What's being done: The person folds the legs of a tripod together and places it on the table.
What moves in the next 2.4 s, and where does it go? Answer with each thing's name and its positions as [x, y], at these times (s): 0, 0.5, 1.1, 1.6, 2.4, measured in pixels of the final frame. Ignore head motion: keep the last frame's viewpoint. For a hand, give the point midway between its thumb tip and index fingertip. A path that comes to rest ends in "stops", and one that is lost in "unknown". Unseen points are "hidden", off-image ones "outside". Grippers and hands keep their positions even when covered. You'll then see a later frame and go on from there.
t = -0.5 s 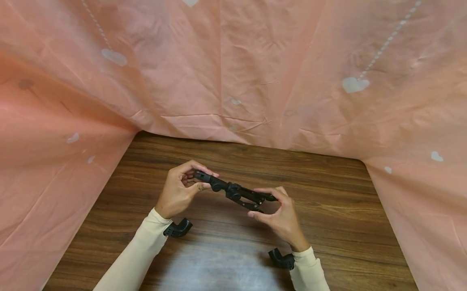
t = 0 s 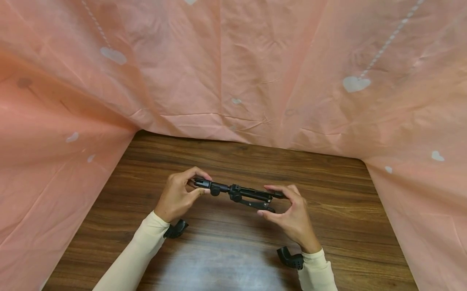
small black tripod: [238, 192] [235, 201] [234, 210] [233, 212] [232, 214]
left hand: [216, 186] [214, 197] [214, 205] [215, 210] [216, 211]
right hand: [265, 200] [262, 207] [258, 214] [257, 218] [255, 221]

